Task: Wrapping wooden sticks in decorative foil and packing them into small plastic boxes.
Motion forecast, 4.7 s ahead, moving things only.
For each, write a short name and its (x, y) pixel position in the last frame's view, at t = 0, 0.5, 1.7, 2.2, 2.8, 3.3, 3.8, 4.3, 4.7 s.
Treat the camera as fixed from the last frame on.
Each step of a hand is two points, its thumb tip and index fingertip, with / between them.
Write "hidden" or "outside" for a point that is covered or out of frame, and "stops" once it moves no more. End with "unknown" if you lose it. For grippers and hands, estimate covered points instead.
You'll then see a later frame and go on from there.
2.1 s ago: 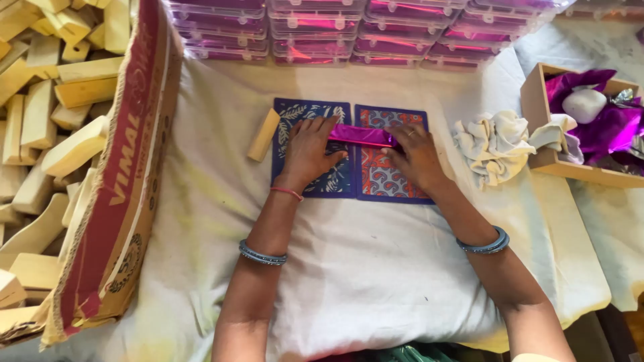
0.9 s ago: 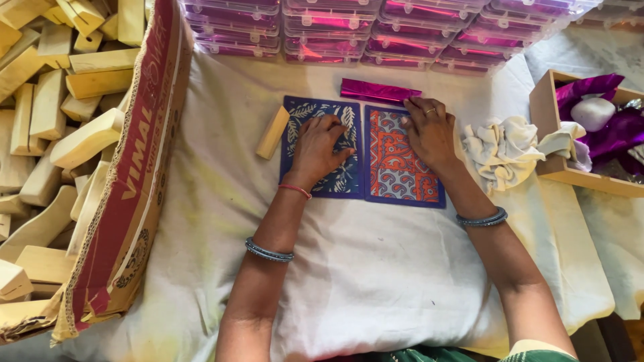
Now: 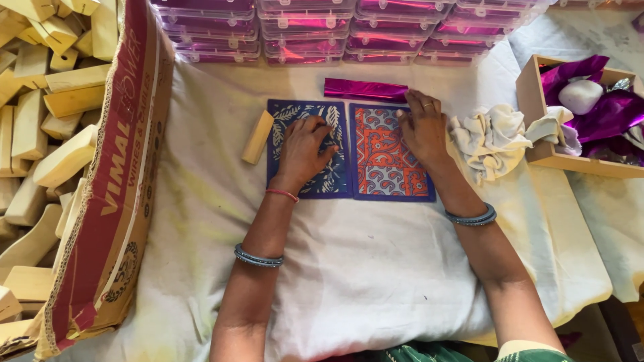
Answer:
magenta and silver foil sheet: (602, 113) (602, 113) (602, 113) (602, 113) (602, 113) (602, 108) (603, 105) (612, 102) (611, 102)
right hand: (399, 113)/(407, 92) (403, 113)/(408, 102) (410, 113)/(409, 108) (443, 98)/(445, 93) (537, 82)/(547, 76) (581, 119)/(612, 112) (592, 123)/(609, 118) (600, 116)/(605, 124) (605, 121)/(618, 117)

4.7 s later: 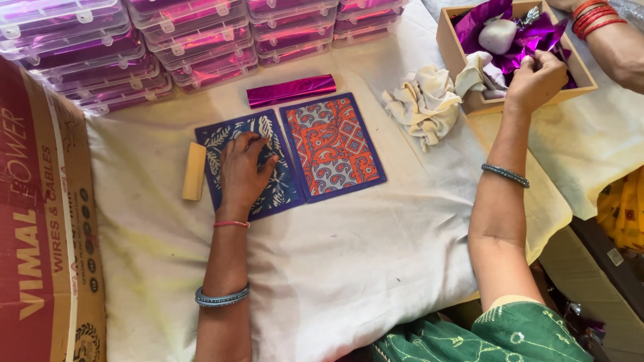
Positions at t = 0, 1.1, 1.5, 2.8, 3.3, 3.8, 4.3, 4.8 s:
right hand: (529, 59)/(539, 52) (546, 52)/(549, 52) (550, 54)/(554, 56) (507, 79)/(511, 71) (512, 73)/(521, 65) (521, 67)/(523, 65) (529, 64)/(530, 64) (562, 28)/(558, 27)

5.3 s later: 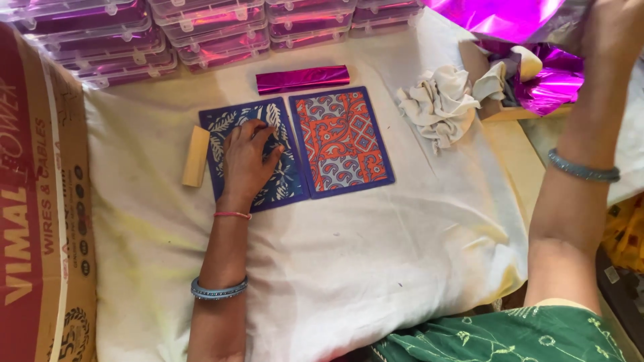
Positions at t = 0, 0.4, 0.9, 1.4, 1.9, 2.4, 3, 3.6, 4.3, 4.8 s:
magenta and silver foil sheet: (508, 18) (302, 165) (328, 166) (330, 151) (312, 151) (315, 157) (305, 160) (306, 166) (310, 164) (310, 159)
left hand: (281, 148)/(272, 128) (275, 142)/(271, 118) (260, 129)/(260, 108) (322, 175)/(302, 111) (300, 133)/(298, 128) (326, 157)/(313, 132) (340, 184)/(326, 137) (325, 157)/(315, 142) (348, 171)/(329, 136) (344, 169)/(328, 131)
right hand: (609, 3)/(608, 12) (357, 109)/(356, 110) (359, 127)/(358, 128) (356, 128)/(359, 136) (351, 135)/(352, 142) (352, 150)/(353, 147) (344, 149)/(344, 138) (336, 177)/(335, 148) (345, 154)/(337, 140) (217, 162)/(188, 150)

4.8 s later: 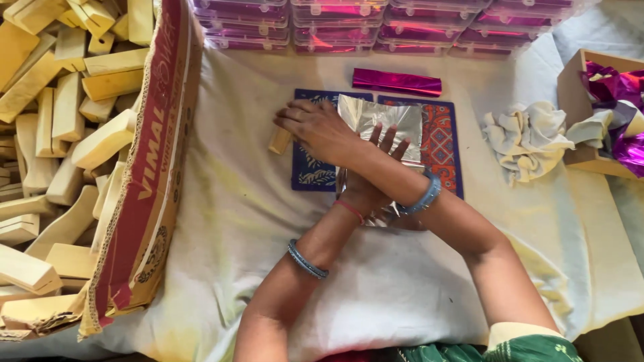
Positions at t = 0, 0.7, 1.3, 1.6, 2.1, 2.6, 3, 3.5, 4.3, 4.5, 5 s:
pale wooden stick: (285, 131) (332, 128) (393, 111) (391, 116) (391, 120) (390, 126) (390, 124) (386, 126) stops
magenta and silver foil sheet: (380, 159) (381, 164) (380, 162) (381, 164) (375, 168) (367, 170) (371, 168) stops
left hand: (411, 176)/(408, 136) (414, 175)/(408, 133) (411, 179)/(405, 137) (411, 180)/(409, 146) (394, 171)/(393, 155) (349, 115)/(348, 123) (361, 125)/(357, 107) (371, 130)/(375, 113) stops
right hand: (299, 138)/(279, 121) (331, 143)/(330, 119) (403, 124)/(404, 107) (400, 127)/(398, 108) (394, 131)/(391, 119) (391, 129)/(389, 109) (392, 128)/(389, 109) (393, 128)/(394, 109) (411, 120)/(414, 113) (412, 118)/(418, 108) (410, 125)/(412, 122)

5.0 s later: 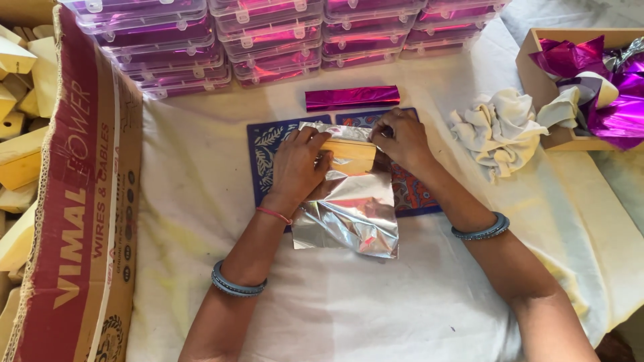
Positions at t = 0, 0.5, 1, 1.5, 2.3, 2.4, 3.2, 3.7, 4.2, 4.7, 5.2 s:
magenta and silver foil sheet: (345, 191) (345, 188) (346, 184) (343, 189) (358, 191) (359, 191) (360, 185) (358, 180) (361, 183) (362, 187) (354, 189)
left hand: (329, 154)/(328, 136) (330, 154)/(328, 137) (329, 154)/(327, 131) (330, 158)/(321, 106) (326, 153)/(322, 141) (320, 148)/(320, 140) (320, 155)/(322, 141) (315, 157)/(321, 142) (321, 155)/(323, 146) (323, 166)/(328, 153) (320, 168)/(325, 153)
right hand: (374, 137)/(376, 134) (377, 139)/(377, 130) (375, 127)/(368, 120) (372, 143)/(365, 141) (364, 154)/(362, 145) (365, 151)/(363, 144) (372, 152)/(366, 138) (374, 151)/(370, 141) (376, 144)/(372, 136) (380, 145)/(377, 135) (380, 149)/(379, 141)

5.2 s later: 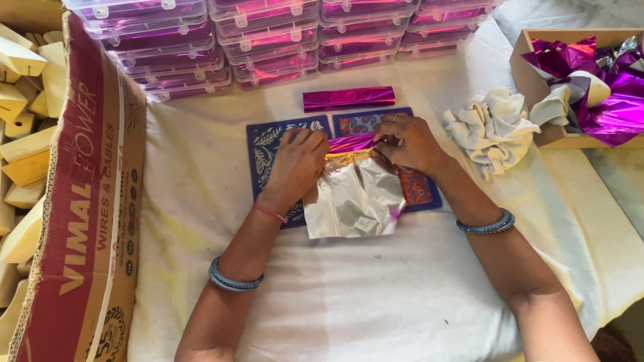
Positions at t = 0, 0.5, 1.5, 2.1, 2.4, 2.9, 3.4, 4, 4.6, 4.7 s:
left hand: (321, 166)/(327, 151) (321, 167)/(323, 153) (323, 165)/(324, 154) (330, 153)/(326, 134) (329, 155)/(328, 140) (330, 157)/(328, 142) (330, 161)/(328, 143) (324, 165)/(320, 136) (332, 164)/(327, 151) (330, 167)/(327, 154)
right hand: (380, 147)/(379, 139) (388, 147)/(385, 138) (370, 145)/(372, 133) (374, 145)/(370, 131) (372, 146)/(370, 131) (381, 145)/(372, 117) (365, 150)/(360, 133) (367, 156)/(358, 135) (367, 160)/(361, 140) (367, 162)/(361, 143)

